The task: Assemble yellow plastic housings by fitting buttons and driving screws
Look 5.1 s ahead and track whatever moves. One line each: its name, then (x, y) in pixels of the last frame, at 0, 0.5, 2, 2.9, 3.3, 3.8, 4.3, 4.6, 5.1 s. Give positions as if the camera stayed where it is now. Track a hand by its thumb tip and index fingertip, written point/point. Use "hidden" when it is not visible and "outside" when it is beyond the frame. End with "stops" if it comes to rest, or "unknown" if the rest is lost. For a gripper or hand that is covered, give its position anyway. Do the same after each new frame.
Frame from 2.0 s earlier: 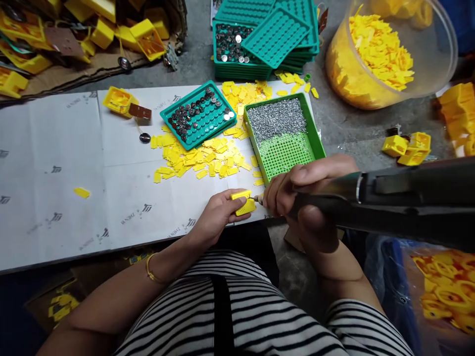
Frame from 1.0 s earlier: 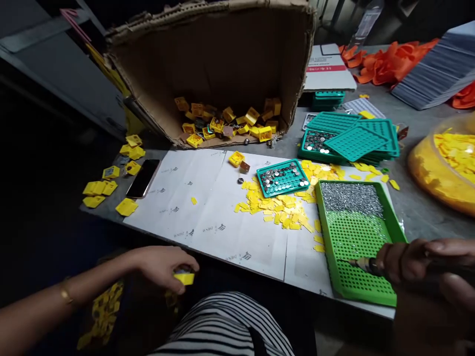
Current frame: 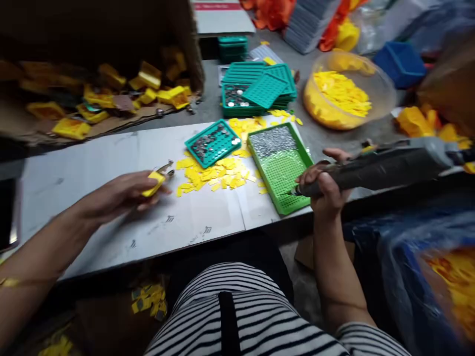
grey electric screwdriver: (375, 170) (395, 178) (377, 117) (314, 125) (341, 151) (335, 190) stops
yellow housing with wired circuit board: (185, 180) (204, 215) (297, 180) (254, 171) (265, 187) (230, 208) (216, 234) (193, 216) (191, 219)
right hand: (320, 172)/(329, 152) (344, 178)/(349, 168) (385, 139)/(357, 130) (296, 179)/(296, 174) (308, 181)/(304, 160) (358, 206)/(390, 195) (217, 213)/(216, 207) (225, 200)/(224, 198) (219, 204)/(214, 199)

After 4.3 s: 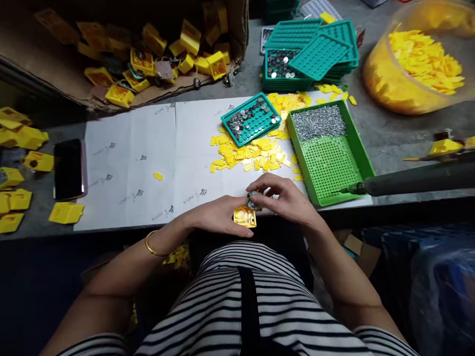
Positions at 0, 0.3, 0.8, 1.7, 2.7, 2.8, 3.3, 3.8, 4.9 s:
yellow housing with wired circuit board: (245, 217) (224, 196) (222, 198) (224, 202) (228, 193) (227, 193) (229, 201) (230, 206) (227, 200)
left hand: (252, 231)/(255, 215) (236, 203)/(236, 189) (220, 204)/(226, 185) (215, 193)/(222, 189) (231, 199)/(224, 189) (231, 200)/(224, 189) (237, 201)/(228, 194) (237, 208)/(235, 195) (221, 197)/(227, 189)
right hand: (251, 196)/(248, 190) (258, 184)/(257, 182) (249, 187)/(243, 182) (250, 192)/(244, 189) (237, 198)/(234, 196) (236, 197)/(234, 196) (241, 193)/(234, 190) (234, 187)/(237, 183) (238, 215)/(227, 209)

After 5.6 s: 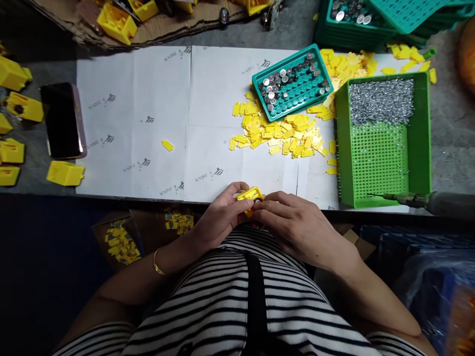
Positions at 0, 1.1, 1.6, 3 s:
yellow housing with wired circuit board: (250, 199) (247, 203) (249, 204) (250, 209)
left hand: (253, 200)/(248, 188) (259, 216)/(254, 193) (259, 217)/(256, 191) (249, 212)/(262, 192)
right hand: (262, 225)/(252, 221) (261, 209)/(253, 204) (261, 207)/(254, 200) (254, 203)/(245, 195)

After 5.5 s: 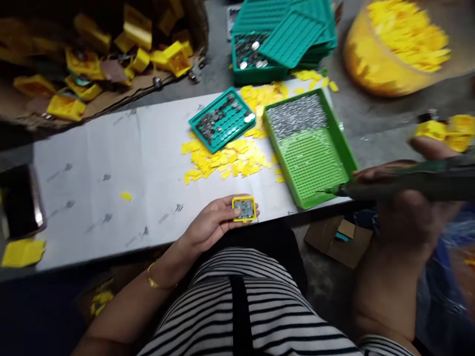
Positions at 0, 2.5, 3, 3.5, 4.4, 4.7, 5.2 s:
grey electric screwdriver: (423, 184) hidden (474, 153) outside stops
yellow housing with wired circuit board: (244, 209) (274, 208) (258, 202) (227, 206) (216, 213) (215, 212) (203, 199)
left hand: (244, 211)/(250, 200) (281, 209)/(284, 204) (253, 194)/(266, 189) (230, 210)/(229, 185) (217, 217)/(222, 194) (217, 216)/(222, 194) (205, 202)/(206, 185)

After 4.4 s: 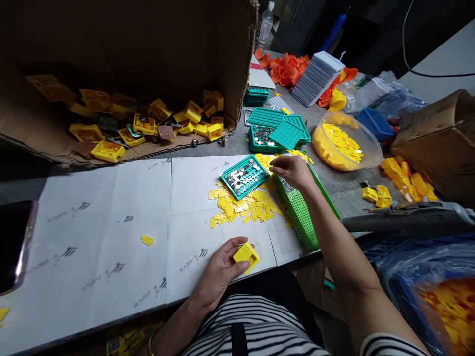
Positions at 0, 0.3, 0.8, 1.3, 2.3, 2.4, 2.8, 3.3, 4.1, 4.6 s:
yellow housing with wired circuit board: (246, 258) (246, 257) (235, 244) (227, 229) (230, 235) (228, 234) (237, 235) (212, 228) (219, 240) (218, 240)
silver button cell: hidden hidden hidden (232, 224) (236, 230) (235, 230) (233, 231) (232, 231) (238, 235) (234, 234)
left hand: (252, 261)/(247, 239) (252, 261)/(248, 239) (241, 247)/(234, 230) (229, 226)/(227, 216) (233, 232)/(230, 222) (232, 232)/(229, 220) (231, 250)/(246, 234) (216, 238)/(207, 220) (219, 242)/(213, 227) (218, 243)/(212, 227)
right hand: (269, 168)/(268, 166) (267, 173)/(261, 172) (265, 171)/(261, 168) (236, 224)/(232, 223) (237, 230)/(238, 229) (236, 229)/(236, 228) (247, 230)/(245, 228) (237, 232)/(233, 226) (243, 236)/(237, 234) (238, 234)/(231, 231)

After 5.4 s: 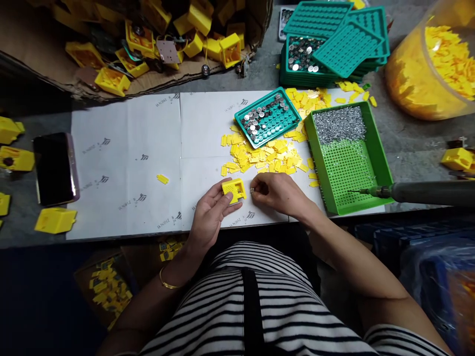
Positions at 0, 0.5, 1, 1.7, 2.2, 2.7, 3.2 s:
yellow housing with wired circuit board: (234, 191) (243, 196) (253, 200) (245, 190) (247, 194) (252, 195) (255, 199)
silver button cell: (253, 189) (256, 193) (258, 197) (249, 187) hidden hidden hidden
silver button cell: hidden hidden hidden (298, 126) (268, 178) (258, 190) hidden
left hand: (233, 191)/(230, 179) (249, 197)/(244, 186) (253, 199)/(251, 190) (244, 188)/(244, 180) (252, 186)/(249, 183) (255, 189)/(254, 184) (260, 197)/(257, 188)
right hand: (256, 194)/(252, 191) (253, 193)/(251, 192) (281, 157)/(275, 154) (295, 128)/(295, 121) (270, 178)/(268, 173) (261, 191)/(258, 193) (260, 199)/(263, 191)

